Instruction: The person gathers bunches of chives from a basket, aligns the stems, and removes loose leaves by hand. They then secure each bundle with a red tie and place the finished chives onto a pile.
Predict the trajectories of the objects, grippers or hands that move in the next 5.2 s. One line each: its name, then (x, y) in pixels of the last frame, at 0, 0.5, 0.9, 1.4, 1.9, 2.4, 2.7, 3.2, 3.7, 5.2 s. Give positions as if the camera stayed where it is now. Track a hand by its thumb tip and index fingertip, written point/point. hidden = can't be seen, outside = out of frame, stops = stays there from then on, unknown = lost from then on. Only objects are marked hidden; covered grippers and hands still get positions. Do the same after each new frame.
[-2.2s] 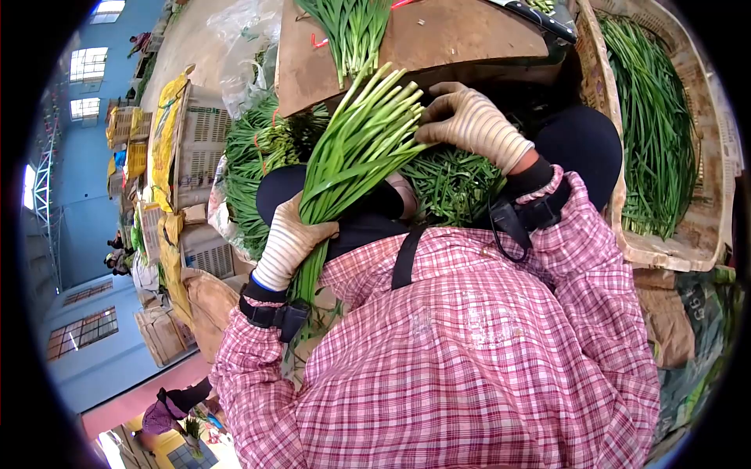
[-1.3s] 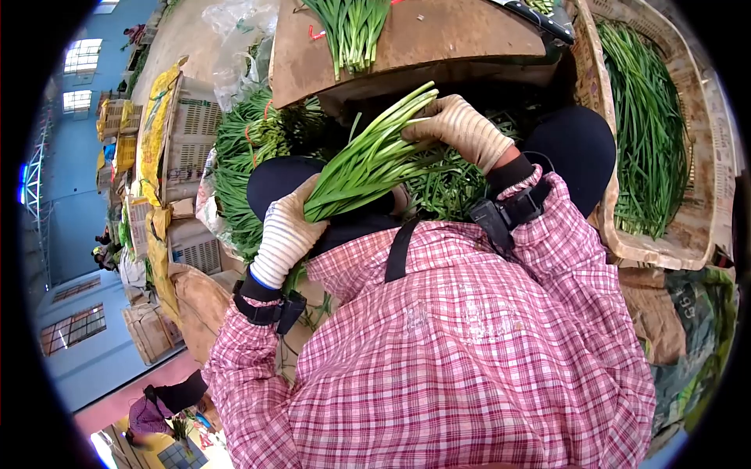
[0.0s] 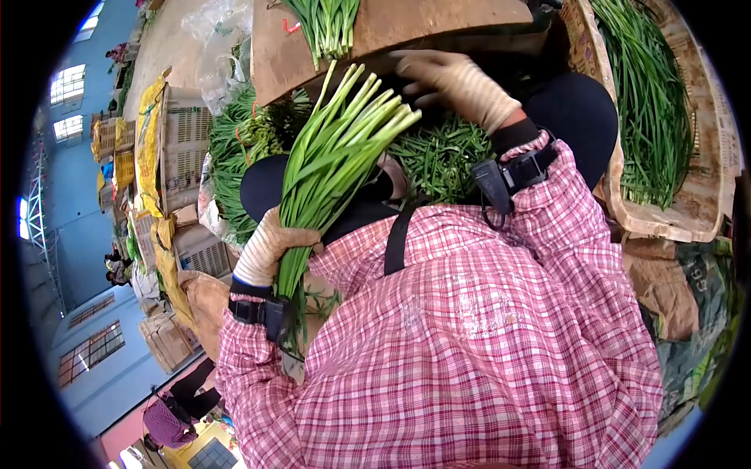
bunch of green chives: (329, 164) (323, 164) (322, 162) (322, 155) (315, 156) (416, 66) (416, 57) (367, 24) (267, 224) (265, 29)
left hand: (316, 236)/(318, 213) (318, 217)/(330, 187) (318, 219)/(334, 191) (329, 222)/(331, 200) (325, 218)/(319, 193) (423, 161)/(428, 116) (427, 149)/(427, 107) (253, 148)/(349, 118) (217, 310)/(270, 219) (274, 13)/(284, 3)
right hand: (418, 75)/(412, 68) (380, 110)/(388, 106) (379, 103)/(391, 101) (399, 74)/(411, 55) (456, 46)/(451, 40) outside outside unknown

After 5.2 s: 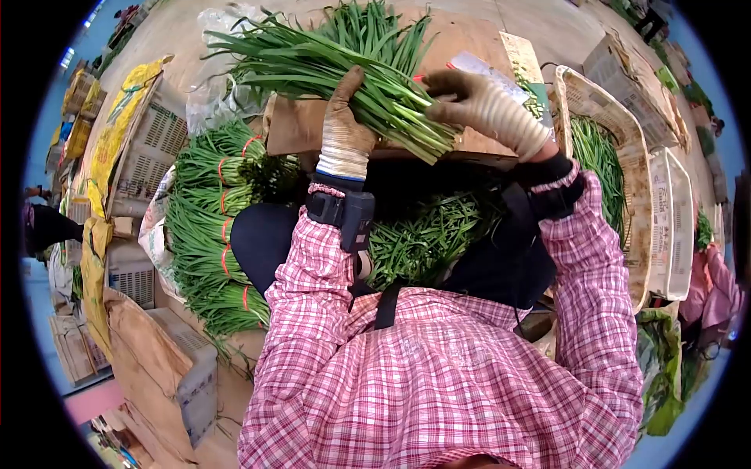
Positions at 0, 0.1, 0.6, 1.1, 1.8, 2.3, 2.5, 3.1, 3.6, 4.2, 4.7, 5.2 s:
bunch of green chives: (340, 80) (343, 83) (321, 84) (315, 87) (328, 79) (317, 82) (327, 87) (258, 88) (296, 83) (202, 110) (281, 106) (393, 31)
left hand: (360, 71)/(366, 65) (357, 78)/(365, 72) (363, 95)/(375, 85) (336, 76)/(346, 71) (345, 76)/(361, 71) (349, 80)/(351, 68) (358, 75)/(364, 69) (302, 79)/(280, 62) (353, 105)/(315, 62) (234, 96)/(235, 86) (314, 117)/(332, 85) (393, 3)/outside
right hand: (429, 97)/(433, 69) (439, 103)/(440, 80) (418, 107)/(429, 105) (489, 134)/(490, 112) (460, 111)/(467, 89) (480, 139)/(484, 137) (429, 133)/(442, 136) (491, 155)/(496, 144) (459, 95)/(453, 96) (551, 152)/(563, 150) (371, 197)/(381, 116) (386, 89)/(405, 79)

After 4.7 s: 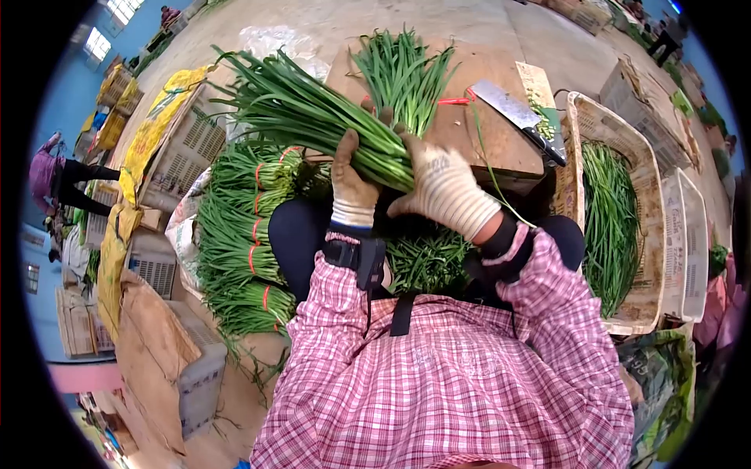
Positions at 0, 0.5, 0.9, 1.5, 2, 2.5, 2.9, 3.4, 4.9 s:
bunch of green chives: (323, 117) (422, 62) (430, 91) (424, 96) (434, 91) stops
left hand: (350, 128)/(366, 104) (420, 34)/(420, 31) (409, 41)/(383, 42) (447, 123)/(454, 120) (402, 78)/(406, 64) (432, 108)/(427, 80) (455, 116)/(432, 76) (425, 91)/(423, 70) (444, 92)/(443, 75)
right hand: (395, 204)/(408, 133) (413, 112)/(431, 104) (422, 130)/(434, 134) (488, 195)/(521, 192) (472, 154)/(472, 151) (446, 128)/(454, 128) (438, 176)/(441, 172) (446, 126)/(454, 115) (600, 167)/(615, 158)

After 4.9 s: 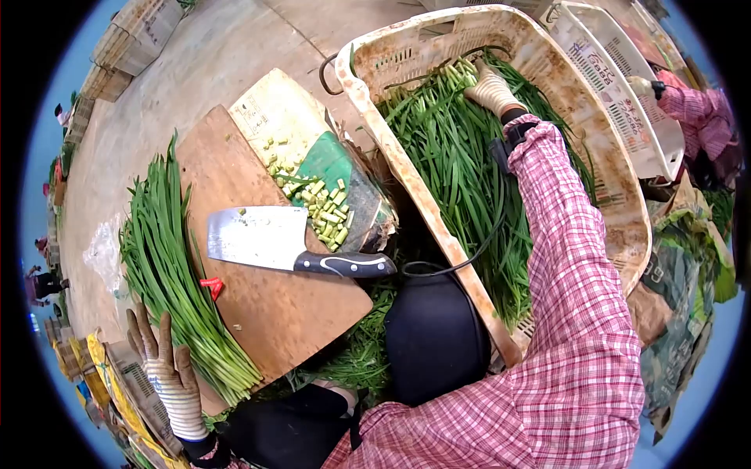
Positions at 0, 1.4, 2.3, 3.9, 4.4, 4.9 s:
bunch of green chives: (487, 129) (475, 114) (515, 150) (665, 258) hidden hidden
left hand: (180, 343)/(163, 312) (192, 360)/(183, 324) (487, 103)/(472, 87) (293, 412)/(274, 383) unknown
right hand: (460, 94)/(472, 60) (440, 85)/(457, 73) (492, 81)/(486, 61) unknown

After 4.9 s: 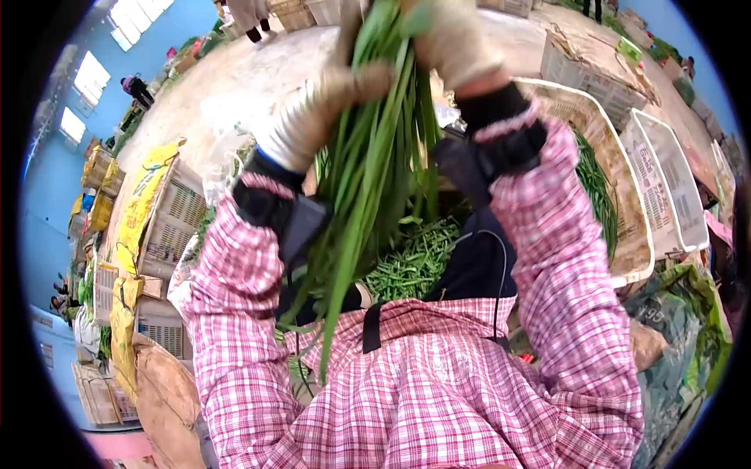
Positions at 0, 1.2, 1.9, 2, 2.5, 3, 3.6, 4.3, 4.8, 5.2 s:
bunch of green chives: (375, 141) (272, 246) (294, 256) (294, 260) (301, 247) (296, 240) (296, 240) (301, 259) (317, 275) (312, 276)
left hand: (385, 84)/(383, 30) (245, 276)/(246, 219) (245, 272)/(267, 237) (247, 271)/(271, 237) (251, 267)/(278, 225) (246, 266)/(273, 226) (252, 262)/(272, 216) (297, 290)/(309, 273) (312, 298)/(327, 290) (313, 306)/(323, 292)
right hand: outside (422, 224)/(415, 208) (366, 203)/(348, 188) (357, 225)/(340, 226) (367, 211)/(366, 202) (386, 202)/(388, 197) (410, 187)/(412, 175) (401, 204)/(403, 180) (407, 159)/(401, 157) (387, 205)/(389, 197)

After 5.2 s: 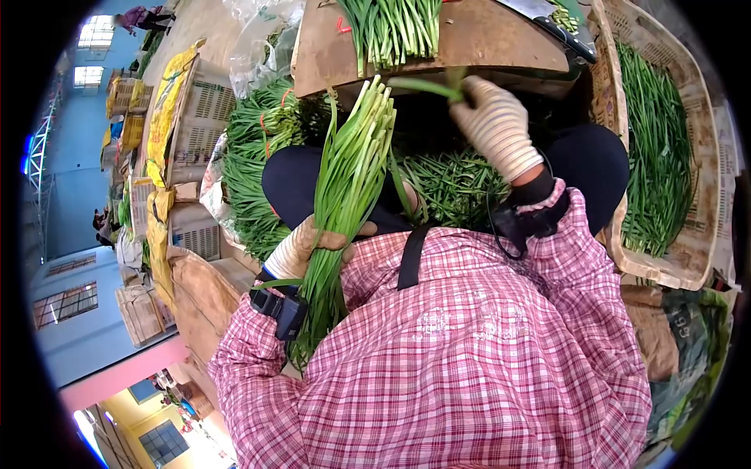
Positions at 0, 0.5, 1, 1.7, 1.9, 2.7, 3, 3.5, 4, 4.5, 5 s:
bunch of green chives: (344, 193) (359, 204) (357, 197) (337, 189) (336, 191) (341, 190) (341, 194) (325, 191) (328, 193) (355, 194) (372, 197)
left hand: (341, 236)/(358, 209) (356, 239)/(373, 215) (359, 238)/(367, 218) (333, 221)/(350, 198) (329, 223)/(351, 199) (334, 230)/(355, 200) (333, 229)/(355, 198) (311, 223)/(342, 202) (317, 227)/(344, 200) (354, 249)/(358, 218) (357, 253)/(358, 222)
right hand: (450, 105)/(453, 94) (406, 135)/(401, 121) (407, 146)/(402, 125) (391, 141)/(400, 135) (391, 132)/(392, 129) (382, 135)/(391, 123) (389, 133)/(388, 134) (449, 72)/(438, 74) (392, 129)/(385, 112) (438, 76)/(422, 67) (433, 119)/(420, 112)

